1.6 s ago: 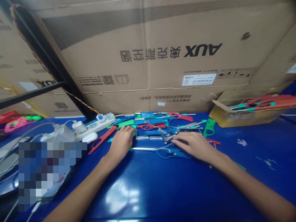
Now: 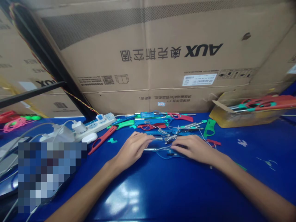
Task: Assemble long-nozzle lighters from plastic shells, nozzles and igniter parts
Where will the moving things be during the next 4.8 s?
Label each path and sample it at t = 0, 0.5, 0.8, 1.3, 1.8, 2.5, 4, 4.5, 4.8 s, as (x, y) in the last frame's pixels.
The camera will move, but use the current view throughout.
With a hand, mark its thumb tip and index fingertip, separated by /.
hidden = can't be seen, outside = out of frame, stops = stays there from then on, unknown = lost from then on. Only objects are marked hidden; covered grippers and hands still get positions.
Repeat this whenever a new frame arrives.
small teal plastic trigger: hidden hidden (151, 141) (154, 142) (157, 149) (157, 150) (157, 153) stops
left hand: (150, 143)/(156, 140) (151, 144)/(158, 140) (152, 144)/(158, 139) (154, 146)/(160, 140) (156, 149)/(160, 146) (157, 151)/(161, 148) (157, 153)/(160, 152) stops

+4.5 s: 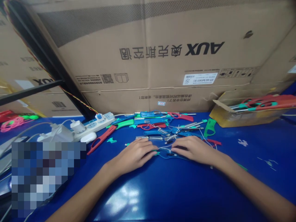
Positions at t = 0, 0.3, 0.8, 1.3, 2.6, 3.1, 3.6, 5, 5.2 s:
blue lighter shell with metal nozzle: (170, 152) (170, 152) (170, 153) (170, 153) (170, 153) (170, 155) (170, 154) (166, 157) (166, 157)
small teal plastic trigger: (158, 153) (158, 153) (158, 153) (157, 155) (158, 155) (158, 152) (155, 143) (160, 156) (160, 156)
left hand: (157, 154)/(161, 152) (157, 154)/(161, 152) (157, 155)/(160, 153) (156, 156)/(160, 154) (157, 156)/(161, 154) (156, 154)/(161, 150) (152, 144)/(152, 142) (157, 155)/(156, 155) (159, 155)/(157, 155)
right hand: (173, 150)/(170, 152) (173, 150)/(171, 152) (173, 151)/(171, 151) (172, 151)/(171, 151) (172, 151)/(170, 151) (171, 153)/(170, 153) (172, 159)/(170, 154) (168, 159)/(165, 160) (168, 159)/(166, 160)

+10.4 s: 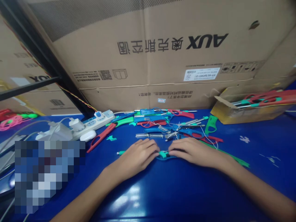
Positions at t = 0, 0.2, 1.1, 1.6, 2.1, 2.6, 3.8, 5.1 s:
left hand: (159, 155)/(160, 155) (159, 154)/(159, 154) (160, 153)/(160, 153) (160, 151)/(160, 153) (161, 151)/(159, 153) (164, 151)/(162, 150) (162, 150)/(164, 150) (162, 148)/(160, 151)

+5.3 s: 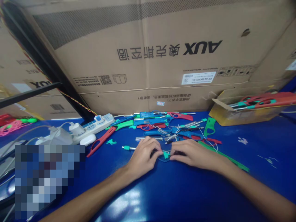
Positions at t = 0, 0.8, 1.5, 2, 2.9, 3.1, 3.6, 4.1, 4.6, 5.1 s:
blue lighter shell with metal nozzle: (169, 156) (169, 155) (169, 156) (171, 157) (176, 157) (175, 156) (175, 158) (174, 157) (174, 155) (173, 155)
left hand: (163, 152)/(161, 154) (164, 151)/(164, 152) (162, 154)/(165, 152) (156, 142)/(158, 141) (154, 151)/(153, 152) (155, 152)/(154, 152) (157, 152)/(154, 153) (155, 151)/(154, 152) (157, 154)/(153, 151) (155, 148)/(155, 144)
right hand: (170, 159)/(172, 159) (170, 160)/(171, 158) (171, 160)/(163, 157) (174, 161)/(169, 159) (185, 140)/(182, 136) (180, 159)/(174, 147) (178, 158)/(175, 157) (179, 154)/(175, 147) (213, 129)/(214, 132) (233, 127)/(246, 131)

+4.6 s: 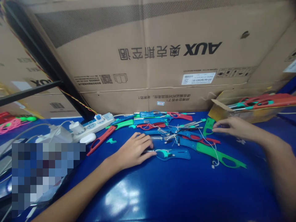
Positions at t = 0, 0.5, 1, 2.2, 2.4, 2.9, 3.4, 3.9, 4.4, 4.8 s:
small clear plastic part: (240, 140) (239, 139) (235, 135) (158, 148) (158, 144) (159, 148) (161, 153) stops
left hand: (156, 154)/(153, 150) (155, 147)/(155, 143) (154, 146)/(153, 146) (156, 150)/(160, 148) (156, 150)/(161, 144) (158, 153)/(162, 149) (160, 157)/(164, 152) stops
right hand: (212, 129)/(213, 132) (232, 127)/(245, 131) (226, 133)/(241, 135) (174, 147)/(173, 148) (173, 148)/(171, 149) (173, 150)/(168, 151) (171, 153)/(170, 154) (171, 154)/(169, 155) (171, 155)/(169, 158) (171, 156)/(168, 158)

